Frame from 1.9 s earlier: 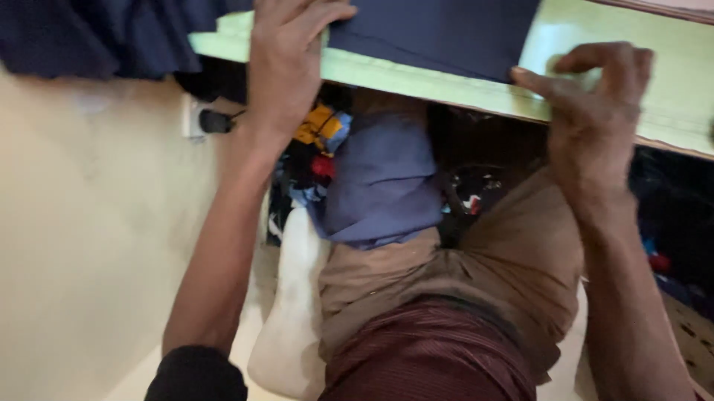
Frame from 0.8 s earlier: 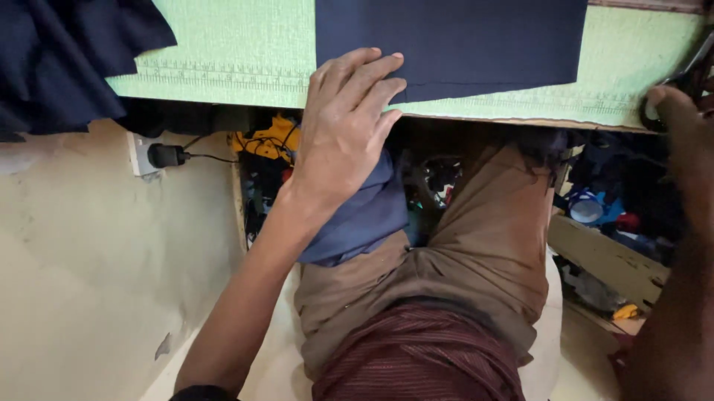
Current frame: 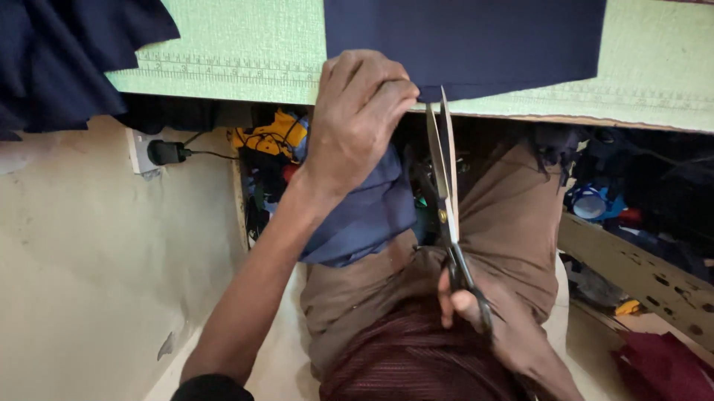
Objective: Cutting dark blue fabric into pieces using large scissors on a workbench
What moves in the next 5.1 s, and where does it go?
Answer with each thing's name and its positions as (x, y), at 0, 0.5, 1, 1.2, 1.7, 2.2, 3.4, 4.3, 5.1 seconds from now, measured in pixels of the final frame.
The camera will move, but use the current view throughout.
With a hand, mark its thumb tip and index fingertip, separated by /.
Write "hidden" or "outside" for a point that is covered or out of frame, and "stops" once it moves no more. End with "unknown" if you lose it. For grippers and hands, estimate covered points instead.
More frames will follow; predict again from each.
large black-handled scissors: (445, 214) (442, 182) (439, 162) (443, 154) (436, 119) (518, 185) (440, 173) (430, 142) (419, 151)
dark blue fabric piece: (466, 45) (453, 41) (459, 34) (461, 25) (467, 22) (510, 58) (349, 25) (352, 17) (356, 50)
left hand: (417, 87)/(409, 91) (415, 84)/(407, 90) (416, 87)/(409, 94) (414, 86)/(406, 92) (410, 91)/(407, 94) (484, 74)/outside (408, 49)/outside outside (380, 43)/outside
right hand: (458, 292)/(439, 296) (428, 253)/(433, 260) (424, 230)/(431, 246) (431, 229)/(440, 249) (425, 187)/(438, 225) (505, 267)/(492, 279) (421, 259)/(463, 239) (410, 226)/(449, 217) (390, 232)/(437, 229)

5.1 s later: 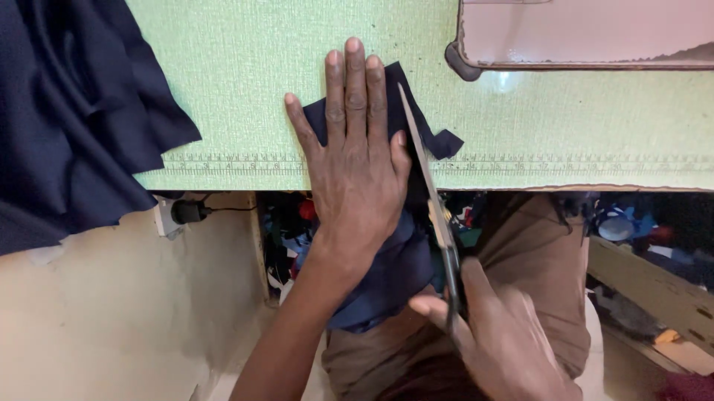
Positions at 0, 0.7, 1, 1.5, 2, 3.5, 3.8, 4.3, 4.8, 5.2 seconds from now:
large black-handled scissors: (440, 219) (508, 198) (509, 228) (504, 174) outside outside stops
dark blue fabric piece: (374, 134) (382, 134) (396, 141) (408, 155) hidden hidden hidden hidden hidden hidden
dark blue fabric piece: hidden hidden hidden hidden hidden hidden (383, 271) (383, 271) (398, 295) (434, 340)
narrow dark blue fabric strip: (437, 138) (526, 163) hidden hidden hidden hidden hidden hidden hidden hidden
left hand: (396, 124)/(373, 62) (397, 99)/(382, 56) (393, 76)/(396, 73) (419, 99)/(373, 31) unknown
right hand: (416, 302)/(463, 296) (475, 265)/(471, 295) (494, 310)/(510, 301) (504, 260)/(558, 232) (697, 158)/outside (470, 153)/(475, 160) (444, 300)/(442, 289) (448, 329)/(452, 324) (423, 317)/(427, 296) (578, 368)/(574, 355)

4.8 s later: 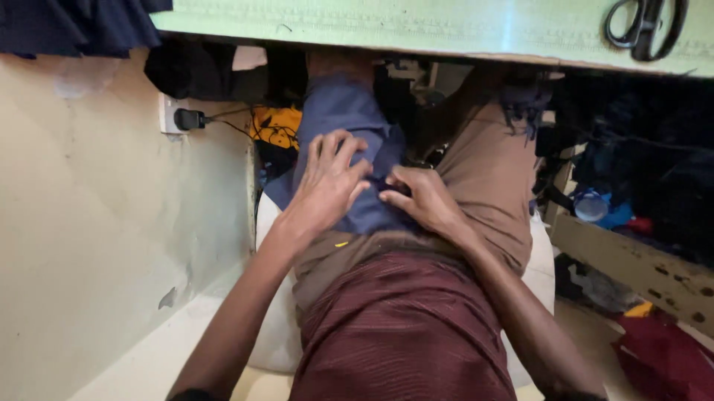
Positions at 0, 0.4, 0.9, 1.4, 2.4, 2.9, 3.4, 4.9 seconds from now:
dark blue fabric piece: (363, 184) (380, 184) (377, 59) (360, 45) outside outside outside outside
left hand: (367, 188)/(364, 176) (286, 158)/(285, 164) unknown
right hand: (382, 200)/(387, 183) (492, 194)/(494, 193) (423, 148)/(427, 157) (386, 163)/(393, 132) (378, 42)/(392, 8) (377, 31)/(394, 3) (372, 34)/(385, 1) (447, 9)/(423, 6)

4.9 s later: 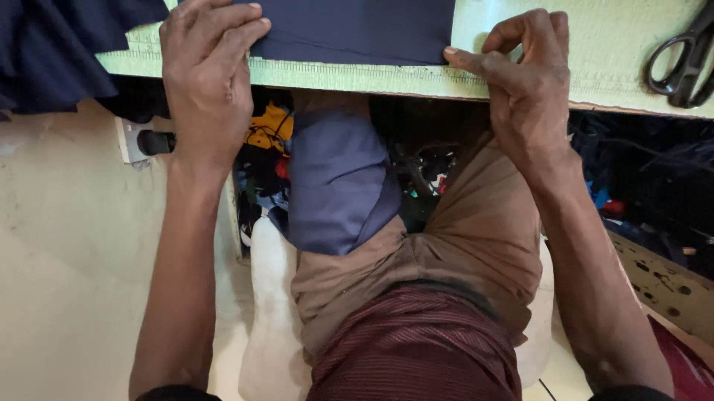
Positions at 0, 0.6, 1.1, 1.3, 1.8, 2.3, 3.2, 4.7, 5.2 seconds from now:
large black-handled scissors: (692, 47) (692, 47) (692, 47) (651, 89) (567, 176) (430, 184) (420, 139) (451, 191) (433, 148)
dark blue fabric piece: (351, 29) (353, 22) (385, 15) (459, 26) (457, 39) (449, 43) (446, 30) outside (340, 5)
left hand: (241, 28)/(262, 16) (234, 29)/(259, 14) (289, 52)/(317, 37) (392, 84)/(402, 59) (404, 88)/(403, 87) (394, 81)/(395, 93) (393, 83)/(390, 88) (381, 8)/outside (392, 41)/outside
right hand: (483, 52)/(455, 49) (483, 47)/(452, 49) (532, 52)/(505, 43) (661, 43)/(658, 52) (543, 223)/(526, 238) (436, 255)/(427, 258) (414, 208)/(426, 229) (474, 258)/(461, 278) (417, 234)/(462, 216)

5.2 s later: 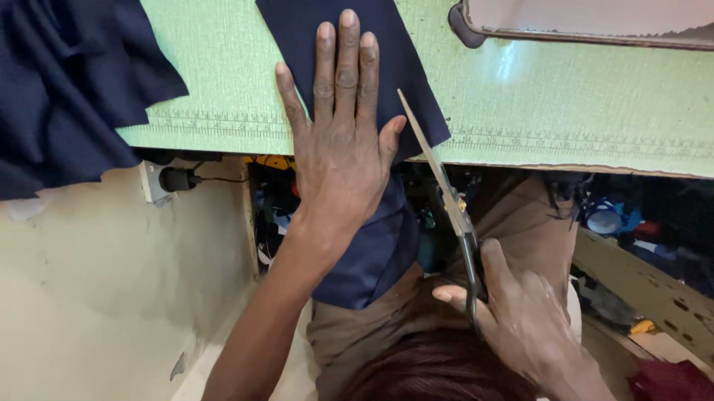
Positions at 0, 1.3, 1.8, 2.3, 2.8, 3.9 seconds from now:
large black-handled scissors: (455, 206) (432, 184) (428, 189) (420, 169) (512, 196) (705, 140)
dark blue fabric piece: (359, 76) (351, 87) (355, 95) (352, 95) (366, 104) (371, 89)
narrow dark blue fabric strip: hidden (434, 115) (434, 115) (434, 115) (524, 78) hidden
left hand: (413, 109)/(371, 43) (393, 71)/(361, 2) (391, 85)/(364, 20) (393, 98)/(366, 26) (382, 64)/(372, 33) outside
right hand: (437, 294)/(485, 275) (417, 268)/(465, 256) (408, 271)/(453, 266) (402, 247)/(448, 241) (471, 242)/(455, 261) (626, 190)/(619, 187)

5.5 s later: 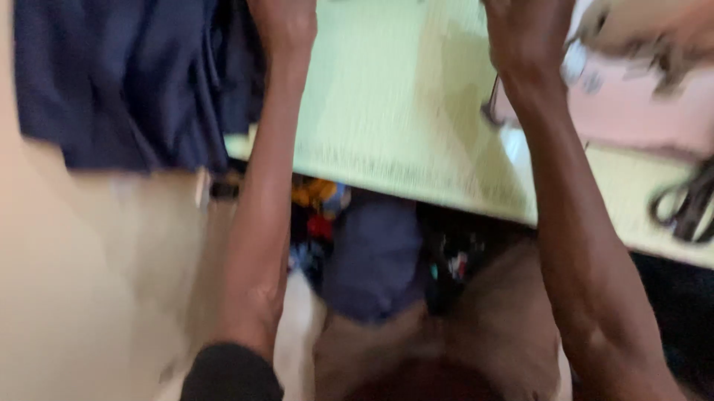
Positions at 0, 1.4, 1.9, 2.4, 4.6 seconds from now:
dark blue fabric piece: hidden (405, 195) (431, 189) (447, 221) (431, 99)
right hand: (485, 9)/(485, 40) (449, 270)/(460, 265) (452, 276)/(449, 268) (455, 303)/(469, 251) (458, 158)/(477, 153)

